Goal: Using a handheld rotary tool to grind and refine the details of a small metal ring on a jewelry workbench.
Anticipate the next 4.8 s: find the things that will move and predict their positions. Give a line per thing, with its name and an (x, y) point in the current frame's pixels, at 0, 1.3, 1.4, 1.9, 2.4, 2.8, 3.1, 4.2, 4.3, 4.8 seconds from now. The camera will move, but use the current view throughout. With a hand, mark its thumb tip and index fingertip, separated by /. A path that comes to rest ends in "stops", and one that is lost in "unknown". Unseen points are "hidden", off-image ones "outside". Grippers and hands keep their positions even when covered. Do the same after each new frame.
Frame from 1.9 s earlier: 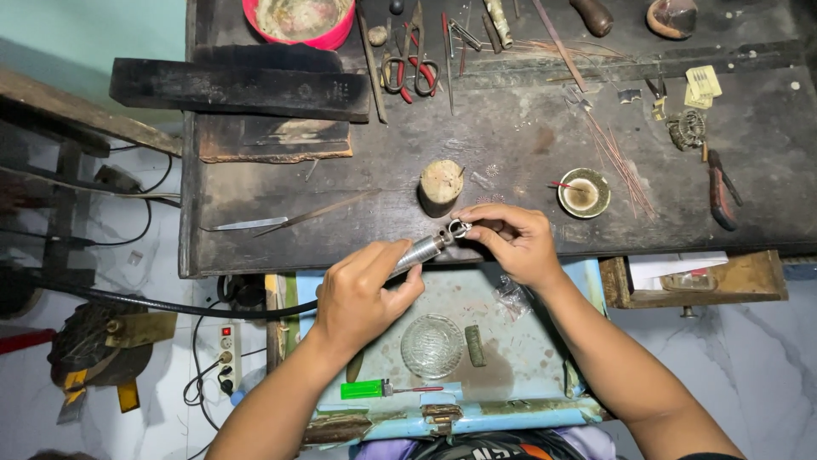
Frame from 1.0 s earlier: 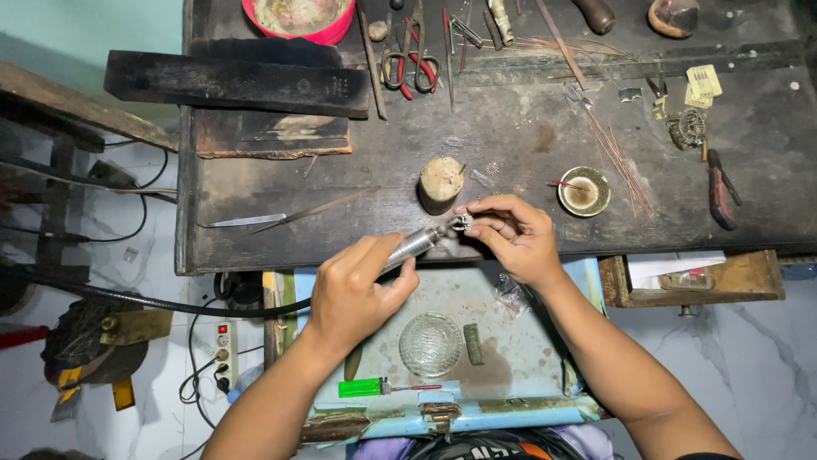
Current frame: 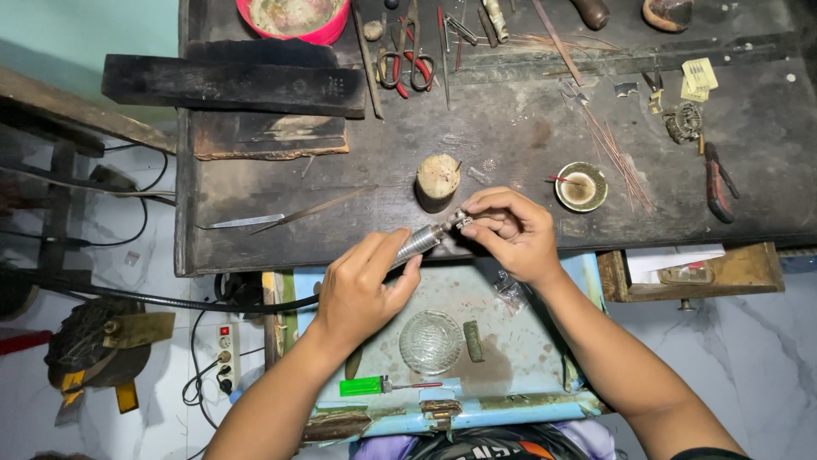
silver rotary tool handpiece: (408, 247) (374, 211) (376, 213) (395, 186) (431, 156) (428, 160) (429, 161) (426, 141) stops
small silver ring: (462, 221) (478, 210) (478, 209) (483, 202) (486, 200) (482, 198) (481, 199) (490, 177) (472, 169) (449, 167)
small olive-green polishing block: (474, 341) (474, 341) (474, 341) (474, 341) (474, 341) (474, 341) (474, 341) (509, 342) (491, 291) (443, 166)
left hand: (416, 256)/(408, 235) (374, 218)/(365, 198) (379, 219)/(368, 198) (387, 197)/(377, 174) (412, 176)/(413, 153) (409, 188)/(406, 161) (406, 188)/(403, 165) (505, 360)/(490, 342) (486, 318)/(473, 309) (413, 161)/(432, 155)
right hand: (467, 225)/(471, 210) (470, 219)/(480, 198) (471, 218)/(481, 198) (476, 211)/(488, 184) (474, 208)/(485, 184) (472, 207)/(483, 185) (471, 208)/(482, 187) (487, 193)/(498, 172) (468, 181)/(479, 157) (431, 171)/(434, 140)

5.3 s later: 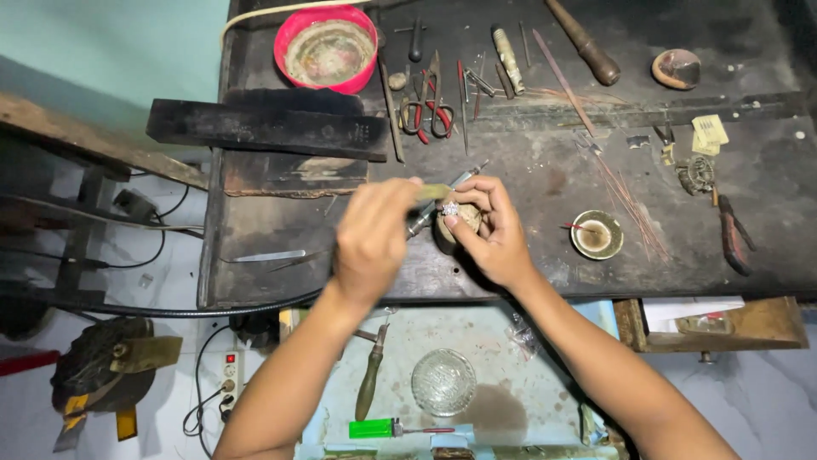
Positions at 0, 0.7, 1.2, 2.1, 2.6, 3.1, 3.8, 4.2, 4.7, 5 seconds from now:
small silver ring: (451, 210) (451, 206) (451, 203) (451, 204) (451, 205) (455, 206) (463, 222) (485, 203) (473, 216) (465, 223)
small olive-green polishing block: (430, 193) (430, 199) (434, 202) (451, 212) (396, 182) (417, 186) (449, 215) (418, 203) (457, 224) (440, 207)
left hand: (407, 200)/(430, 190) (407, 202)/(427, 194) (413, 201)/(428, 196) (423, 207)/(442, 201) (389, 191)/(391, 176) (400, 196)/(418, 182) (428, 211)/(445, 205) (401, 206)/(414, 194) (428, 223)/(449, 211) (417, 213)/(438, 204)
right hand: (449, 218)/(460, 185) (443, 224)/(441, 191) (441, 227)/(443, 187) (443, 225)/(448, 184) (450, 211)/(446, 189) (451, 213)/(463, 186) (458, 229)/(477, 195) (476, 214)/(502, 180) (455, 230)/(477, 190) (455, 228)/(476, 188)

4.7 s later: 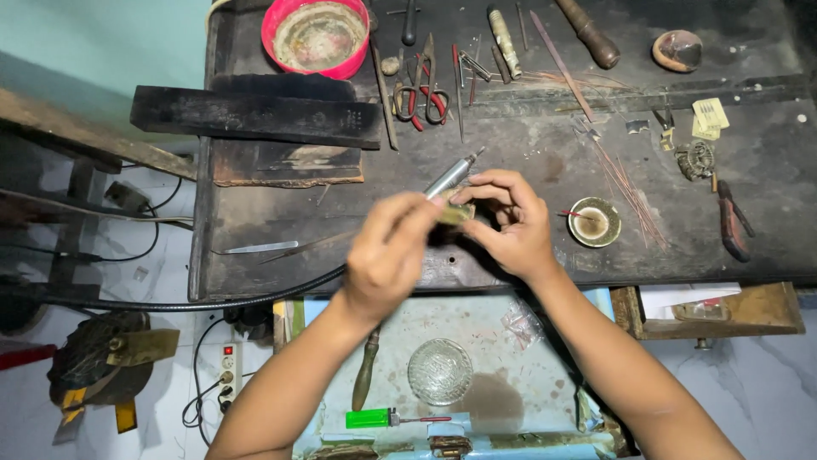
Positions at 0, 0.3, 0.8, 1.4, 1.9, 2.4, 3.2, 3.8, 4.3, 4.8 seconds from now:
small silver ring: (467, 207) (460, 215) (457, 214) (460, 216) (463, 213) (459, 217) (457, 222) (458, 221) (458, 220) (462, 212)
small olive-green polishing block: (451, 215) (434, 198) (415, 186) (417, 188) (457, 222) (430, 195) (464, 206) (465, 224) (428, 198) (453, 220)
left hand: (421, 214)/(442, 202) (410, 205)/(431, 195) (397, 192)/(409, 177) (400, 195)/(419, 186) (433, 216)/(452, 210) (407, 204)/(429, 195) (434, 209)/(458, 199) (432, 218)/(459, 211) (405, 203)/(423, 194) (432, 215)/(448, 209)
right hand: (449, 222)/(472, 180) (450, 220)/(471, 179) (446, 229)/(454, 206) (454, 228)/(471, 177) (451, 228)/(471, 178) (451, 228)/(468, 182) (450, 229)/(461, 185) (452, 228)/(463, 178) (451, 229)/(464, 184) (451, 226)/(460, 186)

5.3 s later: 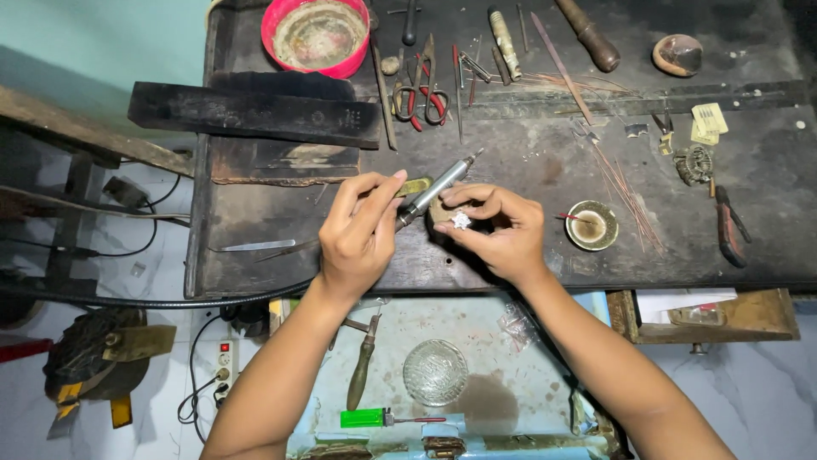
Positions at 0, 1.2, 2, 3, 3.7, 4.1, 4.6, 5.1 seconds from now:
small olive-green polishing block: (411, 188) (447, 214) (449, 218) (460, 228) (451, 217) (420, 192) (463, 232) (414, 189)
left hand: (396, 194)/(404, 177) (414, 209)/(440, 204) (414, 210)/(434, 198) (426, 220)/(449, 211) (423, 212)/(448, 207) (400, 197)/(423, 188) (432, 222)/(454, 216) (406, 200)/(415, 191)
right hand: (434, 225)/(468, 223) (446, 226)/(471, 224) (460, 219)/(485, 176) (451, 220)/(470, 180) (450, 221)/(467, 182) (450, 221)/(472, 185) stops

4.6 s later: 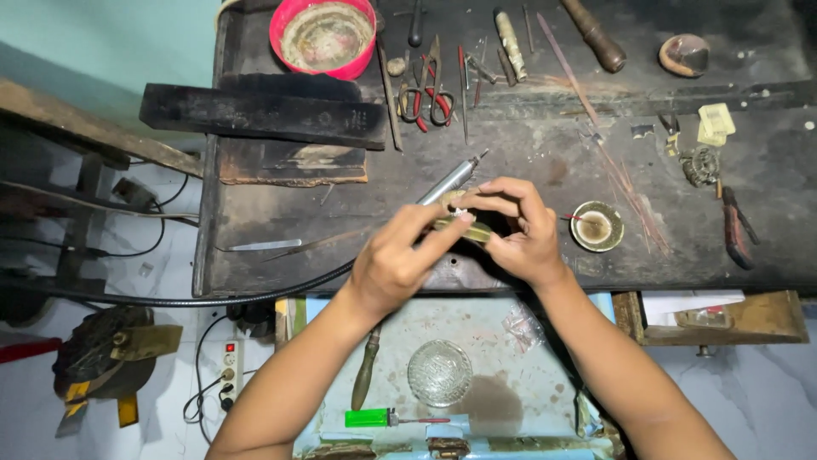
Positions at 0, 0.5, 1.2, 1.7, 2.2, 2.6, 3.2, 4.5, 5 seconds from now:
small silver ring: (461, 213) (459, 218) (459, 215) (456, 216) (455, 217) (455, 217) (461, 209) hidden (545, 182)
small olive-green polishing block: (468, 230) (420, 187) (450, 200) (429, 190) (461, 218) (445, 203) (464, 223) (444, 214) (439, 218)
left hand: (438, 220)/(460, 215) (412, 198)/(421, 189) (419, 207)/(434, 194) (404, 201)/(430, 192) (425, 211)/(449, 206) (422, 204)/(438, 198) (435, 222)/(454, 213) (426, 217)/(434, 203) (422, 216)/(432, 203)

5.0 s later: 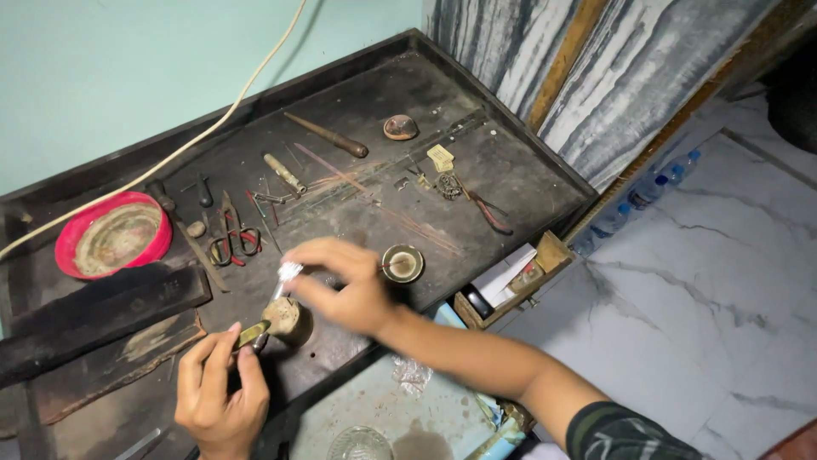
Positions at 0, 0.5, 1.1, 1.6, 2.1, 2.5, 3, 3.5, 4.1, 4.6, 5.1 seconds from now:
small silver ring: (290, 271) hidden hidden (269, 329) (274, 319) (274, 327) (284, 324) (275, 329) (278, 365) stops
small olive-green polishing block: (250, 335) (261, 325) (267, 333) (239, 329) (257, 331) (230, 331) (280, 333) (244, 329) (235, 363) (241, 364) (230, 364)
left hand: (235, 342)/(235, 327) (236, 327)/(246, 318) (230, 348)/(249, 324) (224, 346)/(234, 328) (232, 343)/(248, 327) (212, 345)/(232, 327) (242, 352)/(265, 329) (225, 347)/(239, 327) (269, 377)/(255, 361) (273, 381)/(260, 370) (267, 377)/(251, 365)
right hand: (282, 280)/(287, 261) (265, 335)/(259, 316) (277, 332)/(270, 304) (266, 338)/(270, 304) (277, 329)/(285, 299) (269, 334)/(277, 305) (271, 333)/(276, 304) (275, 330)/(273, 304) (288, 372)/(287, 362) (293, 376)/(299, 345) (290, 371)/(296, 337)

